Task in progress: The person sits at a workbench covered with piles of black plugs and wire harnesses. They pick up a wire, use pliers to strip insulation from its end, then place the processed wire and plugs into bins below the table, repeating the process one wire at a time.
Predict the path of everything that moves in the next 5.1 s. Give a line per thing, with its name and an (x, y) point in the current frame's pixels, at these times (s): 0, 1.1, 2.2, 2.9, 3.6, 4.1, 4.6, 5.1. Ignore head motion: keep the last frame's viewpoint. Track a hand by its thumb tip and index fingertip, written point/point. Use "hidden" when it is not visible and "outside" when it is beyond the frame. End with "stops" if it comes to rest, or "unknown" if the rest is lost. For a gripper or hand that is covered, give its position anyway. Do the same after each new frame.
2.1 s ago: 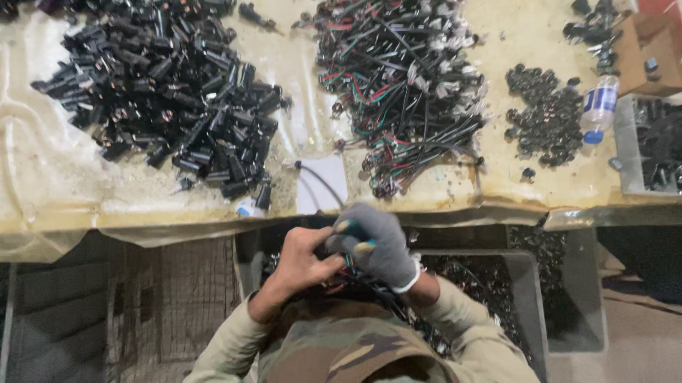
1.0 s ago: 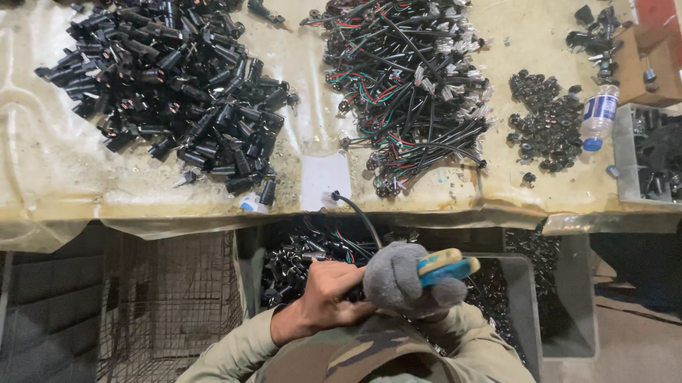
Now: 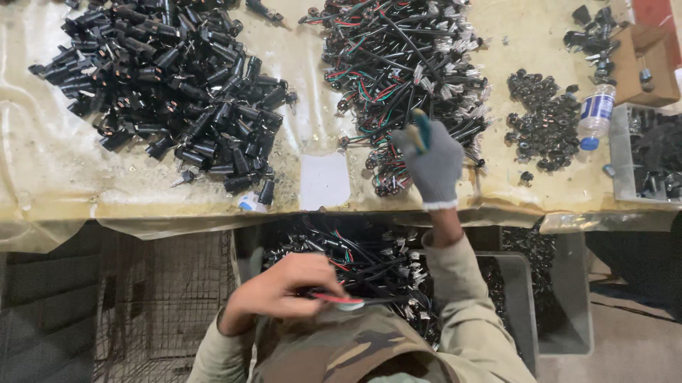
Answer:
blue and yellow pliers: (420, 132) (375, 198) (360, 195) (348, 240) (425, 288) (449, 172) (438, 112) (362, 162)
black cylindrical plug: (307, 292) (319, 271) hidden hidden hidden hidden hidden hidden
black wire harness: hidden (374, 164) (353, 157) (314, 200) (358, 223) (379, 262) hidden hidden
black cylindrical plug: (266, 191) (267, 192) (323, 237) (324, 250) (363, 284) hidden hidden hidden
left hand: (325, 307)/(342, 296) (281, 198)/(261, 184) (343, 251)/(338, 230) (342, 256)/(342, 239) (371, 297)/(374, 281) (307, 229)/(320, 207) (307, 145)/(311, 112) (289, 165)/(290, 137)
right hand: (392, 130)/(416, 129) (367, 202)/(365, 188) (346, 203)/(350, 187) (335, 241)/(340, 229) (409, 295)/(395, 293) (420, 166)/(430, 165) (421, 103)/(429, 115) (373, 171)/(372, 155)

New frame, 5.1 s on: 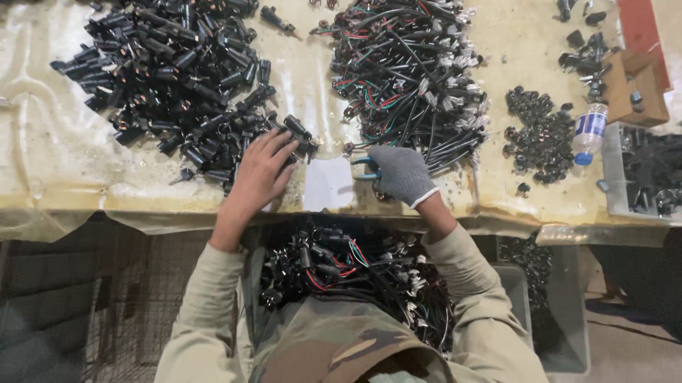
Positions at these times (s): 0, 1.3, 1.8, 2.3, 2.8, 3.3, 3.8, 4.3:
blue and yellow pliers: (364, 168) (328, 187) (330, 189) (334, 167) (354, 262) (430, 245) (441, 294) (418, 182)
black wire harness: hidden (358, 145) (362, 143) (363, 132) (325, 195) (323, 211) (353, 231) (371, 286)
black cylindrical plug: hidden (254, 140) (306, 225) (309, 227) (326, 259) (345, 261) (359, 288) (323, 273)
left hand: (294, 167)/(296, 141) (249, 139)/(258, 122) (302, 214)/(313, 210) (312, 225)/(330, 218) (351, 273)/(357, 253) (363, 265)/(353, 256) (384, 295)/(377, 275) (317, 308)/(336, 289)
right hand: (374, 178)/(375, 162) (318, 198)/(331, 183) (328, 187)/(338, 180) (327, 159)/(339, 155) (348, 274)/(342, 248) (424, 220)/(408, 243) (424, 281)/(399, 287) (390, 186)/(400, 176)

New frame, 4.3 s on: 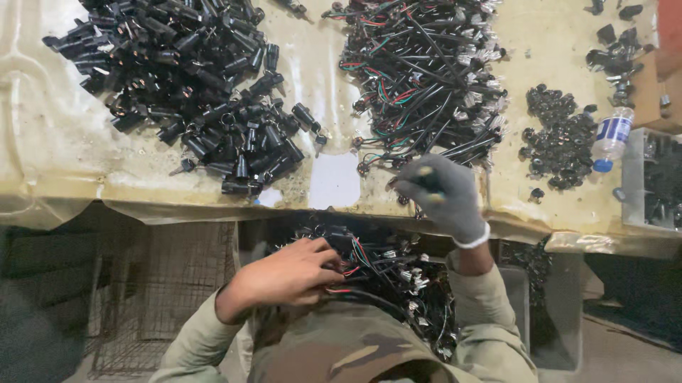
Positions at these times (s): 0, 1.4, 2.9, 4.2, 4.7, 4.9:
blue and yellow pliers: (428, 184) (351, 186) (465, 249) (388, 181) (345, 191) (345, 186)
black wire harness: hidden (407, 162) (360, 222) (377, 299) hidden hidden
black cylindrical plug: hidden (292, 192) (369, 282) (322, 292) hidden hidden
left hand: (317, 307)/(337, 288) (309, 194)/(288, 183) (377, 290)/(378, 274) (322, 320)/(349, 297) (305, 189)/(298, 170) (303, 167)/(293, 154)
right hand: (399, 187)/(410, 177) (340, 200)/(353, 178) (475, 265)/(438, 266) (387, 183)/(381, 173) (336, 206)/(352, 187) (331, 205)/(349, 178)

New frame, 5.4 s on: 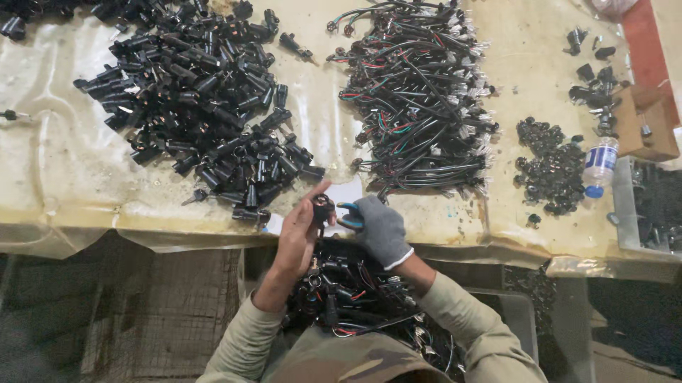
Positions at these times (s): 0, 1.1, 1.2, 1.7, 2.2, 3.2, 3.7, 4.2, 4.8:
blue and yellow pliers: (351, 215) (366, 259) (412, 270) (415, 317) (388, 157) (365, 168) (377, 169) (336, 223) (365, 218)
black wire harness: (384, 186) (337, 213) (345, 220) (371, 236) (373, 291) hidden hidden hidden hidden
black cylindrical plug: (321, 209) (339, 264) (346, 271) (356, 309) (331, 284) hidden hidden hidden hidden
black cylindrical plug: hidden hidden hidden hidden hidden (297, 160) (263, 172) (286, 231) (309, 253)
black wire harness: hidden hidden hidden hidden hidden (380, 141) (371, 156) stops
left hand: (312, 205)/(327, 184) (357, 274)/(346, 264) (363, 280)/(358, 267) (379, 317)/(378, 298) (327, 307)/(351, 276) (305, 169)/(313, 152) (274, 168)/(261, 162) (285, 225)/(293, 229) (327, 256)/(328, 246)
right hand: (346, 225)/(356, 207) (349, 260)/(358, 247) (368, 279)/(383, 267) (372, 335)/(374, 321) (378, 162)/(399, 161) (355, 167)/(364, 156) (361, 165)/(369, 153) (340, 225)/(342, 212) (351, 224)/(362, 214)

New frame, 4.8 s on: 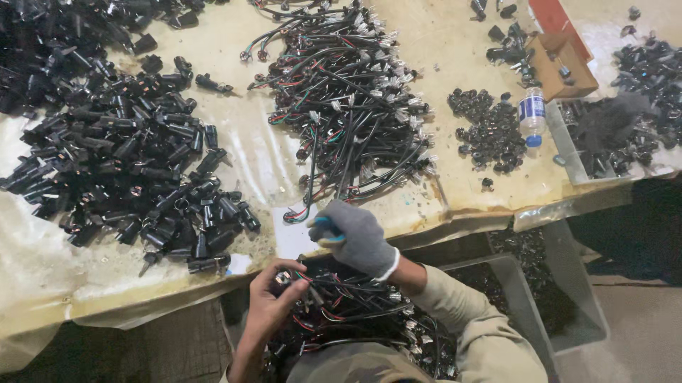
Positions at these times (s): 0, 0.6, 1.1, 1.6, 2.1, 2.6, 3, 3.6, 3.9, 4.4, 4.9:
blue and yellow pliers: (326, 231) (320, 272) (414, 299) (330, 191) (297, 242) (296, 241) (305, 237) (318, 280) (396, 290) (379, 234) (297, 234)
black wire harness: (341, 189) (270, 262) (312, 279) (359, 352) (354, 338) (354, 338) (354, 338) hidden hidden hidden hidden
black cylindrical plug: (285, 280) (297, 291) (345, 330) (284, 377) hidden hidden hidden hidden hidden hidden hidden
black wire harness: (312, 170) (312, 170) (312, 170) (312, 170) (317, 183) (316, 179) (311, 182) (276, 269) (311, 278) (333, 308) hidden
black cylindrical plug: hidden hidden hidden hidden (239, 216) (221, 205) (247, 245) (292, 292) (340, 328) hidden hidden
left hand: (302, 277)/(301, 267) (319, 294)/(315, 277) (368, 339)/(359, 319) outside/(327, 365) (242, 240)/(263, 217) (240, 202)/(227, 185) (223, 245)/(248, 218) (319, 300)/(322, 283) (359, 330)/(351, 309) (348, 364)/(348, 346) (268, 283)/(266, 255)
right hand: (315, 240)/(322, 228) (304, 276)/(307, 265) (405, 332)/(389, 330) (322, 210)/(325, 202) (302, 258)/(301, 235) (303, 250)/(304, 234) (297, 253)/(308, 232) (303, 280)/(303, 268) (398, 313)/(372, 310) (356, 259)/(360, 266) (305, 243)/(304, 225)

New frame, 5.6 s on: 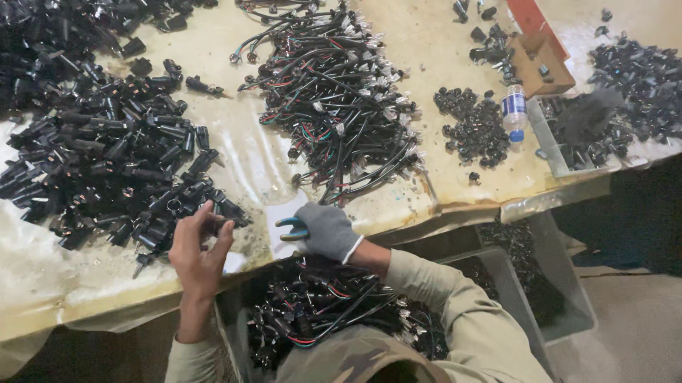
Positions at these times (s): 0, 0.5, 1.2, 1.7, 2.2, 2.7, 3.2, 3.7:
blue and yellow pliers: (293, 228) (373, 209) (330, 290) (383, 285) (407, 238) (345, 172) (299, 232) (294, 233)
black wire harness: (328, 186) (348, 184) (291, 243) (329, 245) (339, 248) hidden hidden hidden
black cylindrical plug: (213, 223) (286, 263) (309, 315) (333, 327) (336, 314) hidden hidden hidden
black wire harness: hidden hidden hidden hidden hidden (339, 161) (330, 182) (323, 181)
black cylindrical plug: hidden hidden hidden hidden hidden hidden (219, 195) (206, 166)
left hand: (230, 226)/(209, 205) (310, 270)/(302, 258) (322, 325)/(324, 308) (350, 328)/(342, 313) (351, 325)/(350, 310) (263, 260)/(274, 226) (260, 211)/(260, 194) (206, 169)/(215, 159)
right hand: (290, 245)/(301, 226) (341, 215)/(350, 208) (318, 325)/(314, 302) (375, 305)/(362, 304) (391, 257)/(382, 264) (335, 181)/(346, 174) (293, 249)/(298, 222) (292, 247)/(301, 225)

